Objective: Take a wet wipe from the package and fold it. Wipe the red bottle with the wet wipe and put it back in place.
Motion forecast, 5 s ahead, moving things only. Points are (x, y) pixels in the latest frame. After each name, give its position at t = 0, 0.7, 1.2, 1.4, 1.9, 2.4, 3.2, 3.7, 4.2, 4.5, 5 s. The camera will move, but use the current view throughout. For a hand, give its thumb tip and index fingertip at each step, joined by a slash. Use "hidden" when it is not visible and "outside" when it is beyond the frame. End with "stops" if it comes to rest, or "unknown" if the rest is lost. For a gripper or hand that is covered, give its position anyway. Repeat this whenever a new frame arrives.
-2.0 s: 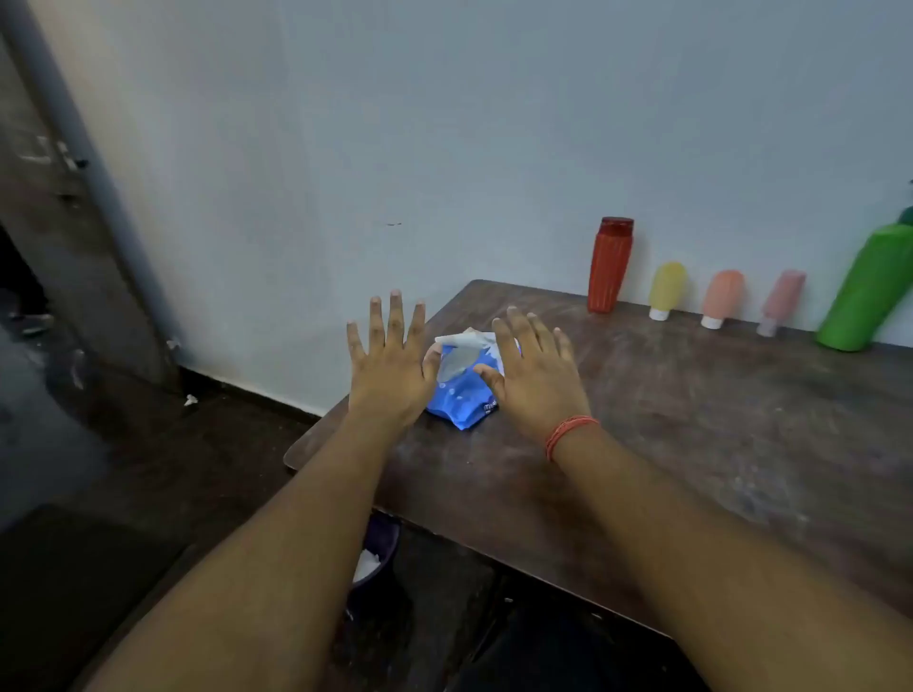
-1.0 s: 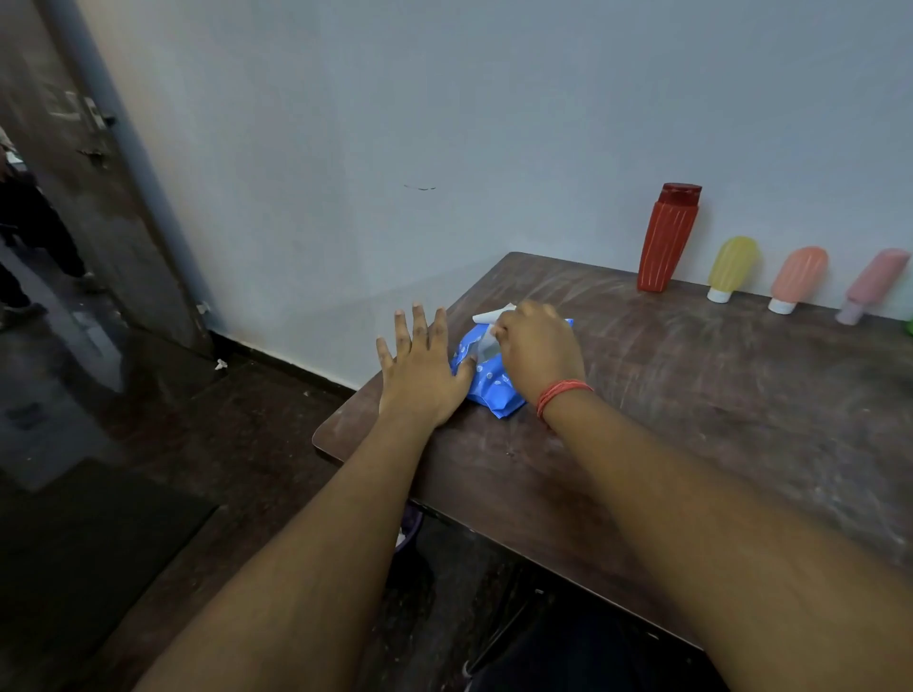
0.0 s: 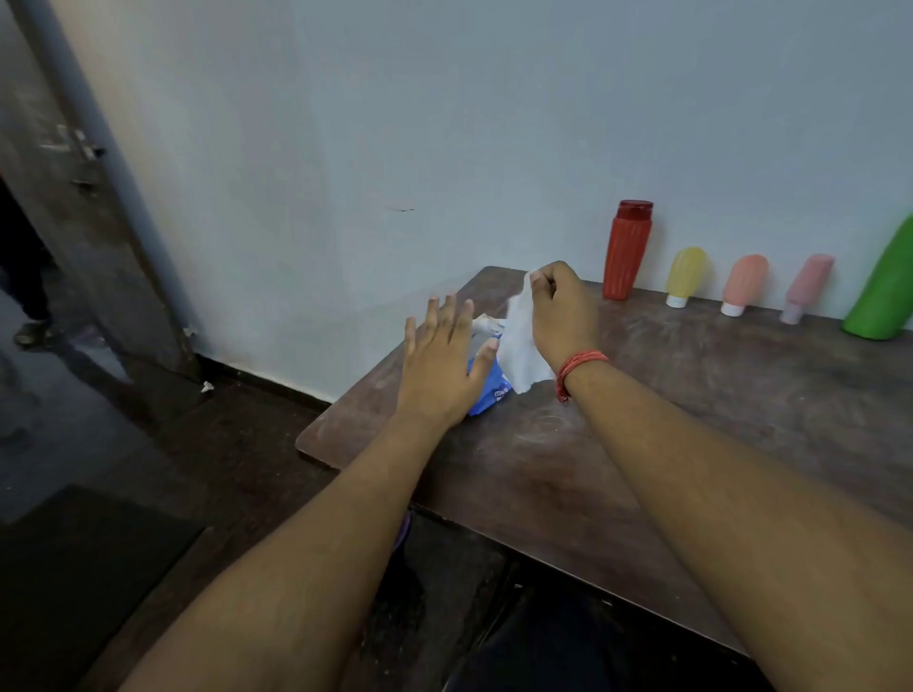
white wet wipe: (524, 340) (769, 390) (758, 389) (752, 385) (761, 399) (771, 398) (751, 356) (753, 329) (751, 327) (748, 324) (807, 354)
red bottle: (626, 251) (626, 251) (626, 251) (626, 251) (626, 251) (626, 251) (626, 251) (629, 248) (626, 251) (664, 264) (753, 350)
left hand: (488, 340)/(465, 300) (735, 374)/(710, 338) (720, 380)/(730, 349) (717, 372)/(724, 339) (719, 356)/(729, 357) (737, 365)/(742, 372) (668, 303)/(655, 299) (643, 286)/(610, 264) (641, 280)/(612, 265) (688, 287)/(650, 274) (774, 385)/(728, 344)
right hand: (538, 273)/(532, 291) (798, 366)/(804, 337) (782, 398)/(811, 338) (778, 389)/(797, 346) (802, 372)/(786, 366) (812, 360)/(797, 360) (768, 333)/(775, 323) (767, 339)/(783, 305) (766, 341)/(780, 306) (764, 338)/(777, 300) (828, 373)/(810, 327)

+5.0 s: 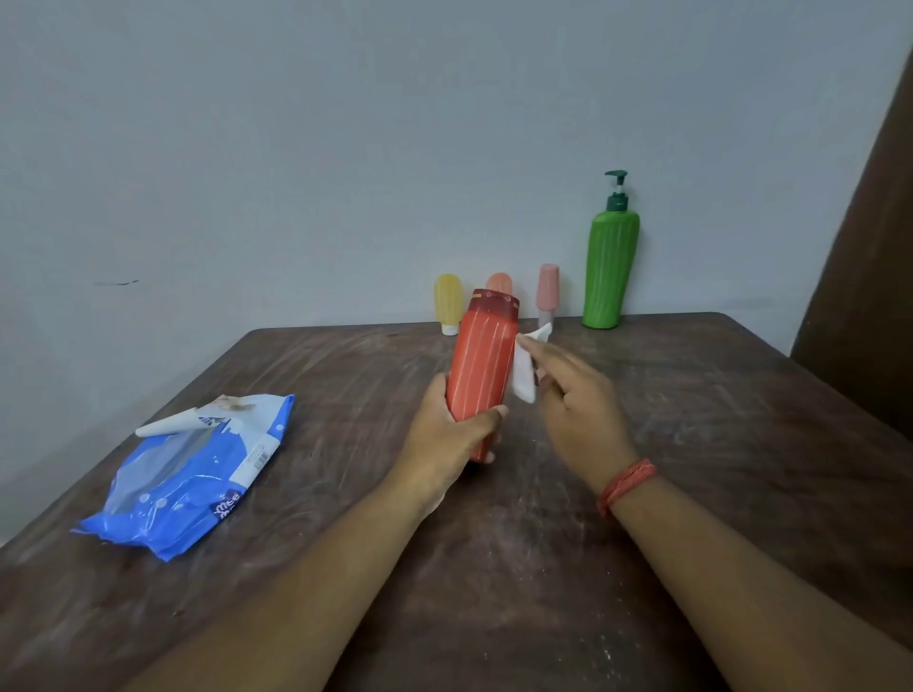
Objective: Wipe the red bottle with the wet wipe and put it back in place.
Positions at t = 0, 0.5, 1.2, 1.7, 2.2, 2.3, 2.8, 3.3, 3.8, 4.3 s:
white wet wipe: (526, 364) (529, 365) (503, 370) (528, 364) (530, 371) (504, 403) (519, 381) (527, 377) (558, 355) (544, 364)
red bottle: (481, 372) (496, 389) (501, 396) (518, 398) (520, 403) (524, 393) (517, 398) (510, 394) (529, 397) (524, 396)
left hand: (508, 403)/(468, 369) (523, 428)/(491, 388) (521, 439)/(494, 390) (533, 445)/(508, 391) (533, 447)/(514, 391) (524, 444)/(522, 401) (531, 444)/(507, 410) (530, 444)/(506, 406) (541, 451)/(513, 416) (538, 446)/(511, 411)
right hand: (547, 378)/(521, 337) (536, 380)/(530, 331) (536, 392)/(513, 356) (552, 371)/(531, 341) (550, 376)/(530, 350) (537, 385)/(511, 370) (553, 388)/(526, 361) (557, 387)/(534, 368) (581, 371)/(563, 337) (577, 378)/(553, 342)

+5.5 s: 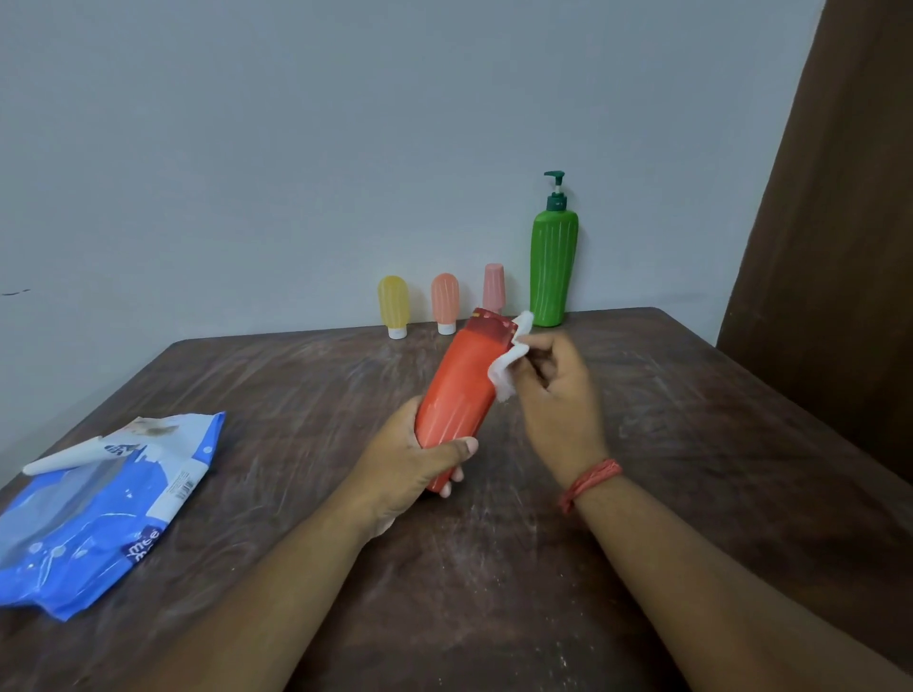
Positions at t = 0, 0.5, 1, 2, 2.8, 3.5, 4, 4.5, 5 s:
white wet wipe: (509, 360) (519, 342) (521, 342) (462, 395) (477, 383) (456, 407) (477, 370) (487, 356) (463, 399)
red bottle: (461, 395) (482, 405) (483, 404) (445, 382) (449, 388) (451, 388) (462, 394) (458, 391) (450, 387)
left hand: (479, 444)/(453, 401) (490, 461)/(466, 406) (491, 459)/(467, 411) (467, 428)/(445, 395) (471, 433)/(447, 398) (471, 436)/(448, 402) (479, 443)/(454, 403) (476, 441)/(453, 399) (469, 437)/(448, 402)
right hand: (510, 356)/(513, 342) (518, 357)/(508, 319) (518, 354)/(509, 322) (475, 375)/(483, 371) (478, 383)/(484, 379) (452, 406)/(479, 404) (474, 371)/(502, 377) (488, 355)/(503, 362) (463, 393)/(480, 398)

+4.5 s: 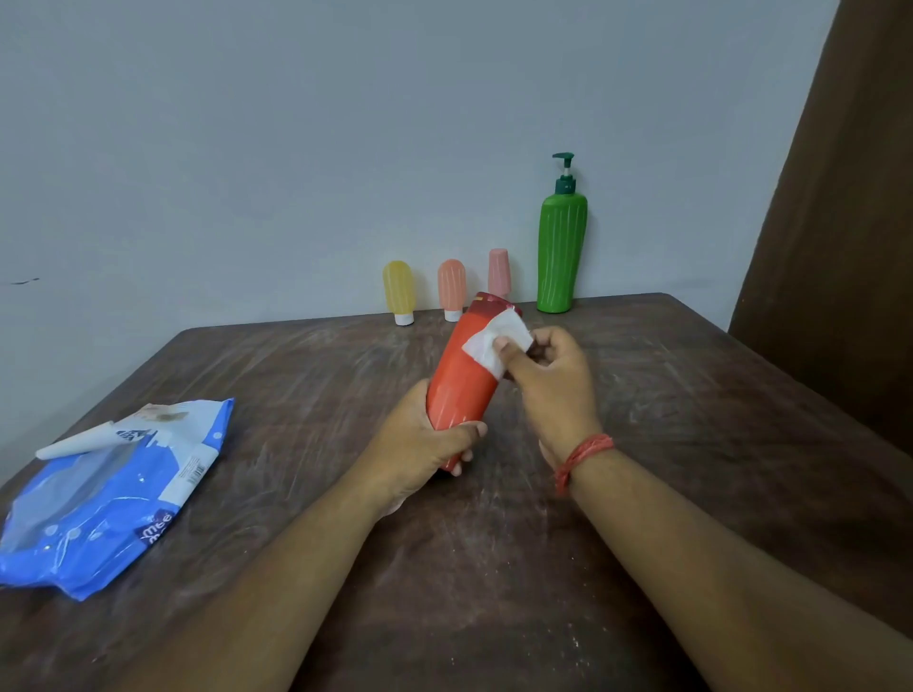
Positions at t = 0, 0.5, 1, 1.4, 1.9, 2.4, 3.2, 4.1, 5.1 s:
white wet wipe: (496, 341) (472, 384) (498, 349) (489, 359) (469, 363) (469, 367) (453, 388) (452, 384) (478, 358)
left hand: (486, 427)/(461, 385) (478, 422)/(456, 388) (486, 428)/(462, 386) (484, 427)/(461, 386) (488, 434)/(469, 394) (489, 435)/(474, 396) (481, 438)/(475, 409) (480, 437)/(474, 403) (476, 415)/(455, 384)
right hand: (497, 340)/(513, 348) (472, 379)/(490, 384) (500, 344)/(516, 348) (494, 361)/(508, 353) (492, 373)/(469, 344) (488, 389)/(473, 355) (476, 413)/(450, 386) (476, 408)/(448, 384) (500, 370)/(481, 344)

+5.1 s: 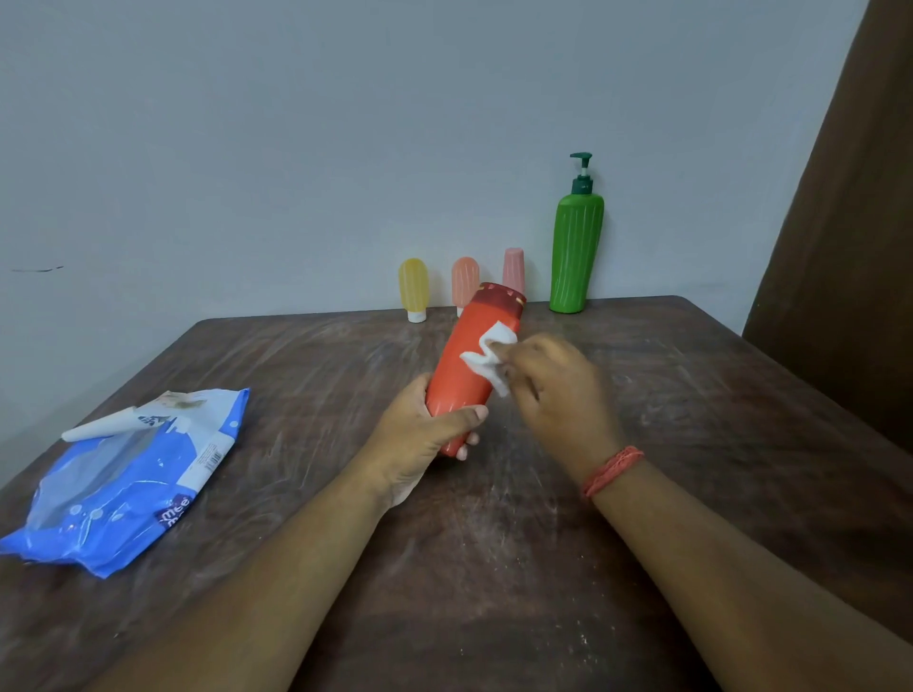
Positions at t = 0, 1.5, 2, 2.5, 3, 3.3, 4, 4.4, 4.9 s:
white wet wipe: (491, 355) (458, 394) (428, 414) (430, 423) (440, 393) (441, 393) (438, 407) (431, 430) (398, 420)
red bottle: (469, 365) (438, 359) (400, 348) (410, 354) (429, 364) (446, 371) (439, 373) (436, 370) (431, 364)
left hand: (488, 412)/(467, 380) (393, 359)/(449, 370) (368, 363)/(430, 364) (379, 367)/(433, 372) (403, 366)/(445, 371) (425, 370)/(467, 376) (428, 373)/(462, 384) (425, 372)/(461, 384) (393, 377)/(441, 402)
right hand: (512, 368)/(494, 342) (471, 399)/(457, 386) (448, 417)/(421, 395) (442, 418)/(430, 403) (457, 406)/(438, 379) (464, 403)/(437, 372) (460, 423)/(419, 402) (449, 441)/(418, 442) (426, 444)/(397, 427)

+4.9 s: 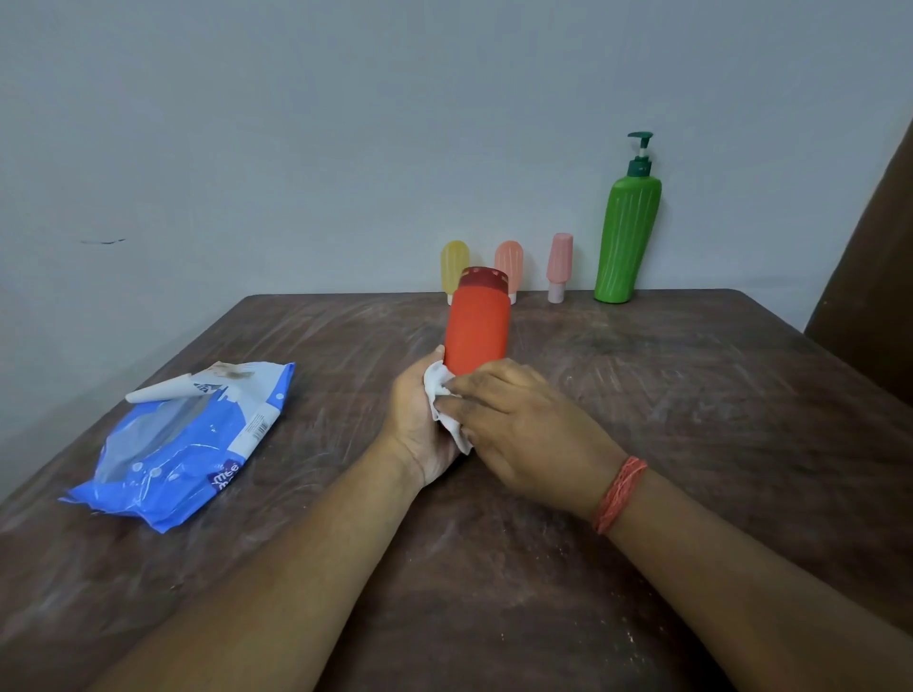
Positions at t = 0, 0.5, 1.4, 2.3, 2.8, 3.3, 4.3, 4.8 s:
white wet wipe: (444, 401) (472, 379) (480, 401) (476, 397) (497, 384) (460, 407) (484, 386) (484, 390)
red bottle: (476, 347) (461, 346) (462, 347) (467, 349) (470, 351) (462, 353) (450, 343) (451, 345)
left hand: (436, 358)/(486, 386) (433, 350)/(473, 351) (433, 356)/(477, 357) (440, 356)/(481, 357) (439, 359)/(479, 355) (442, 338)/(488, 364) (448, 322)/(477, 343) (444, 325)/(472, 342)
right hand: (470, 426)/(441, 408) (492, 400)/(470, 376) (494, 410)/(489, 405) (491, 408)/(482, 399) (498, 385)/(497, 387) (479, 403)/(472, 411) (503, 388)/(503, 388) (507, 384)/(504, 392)

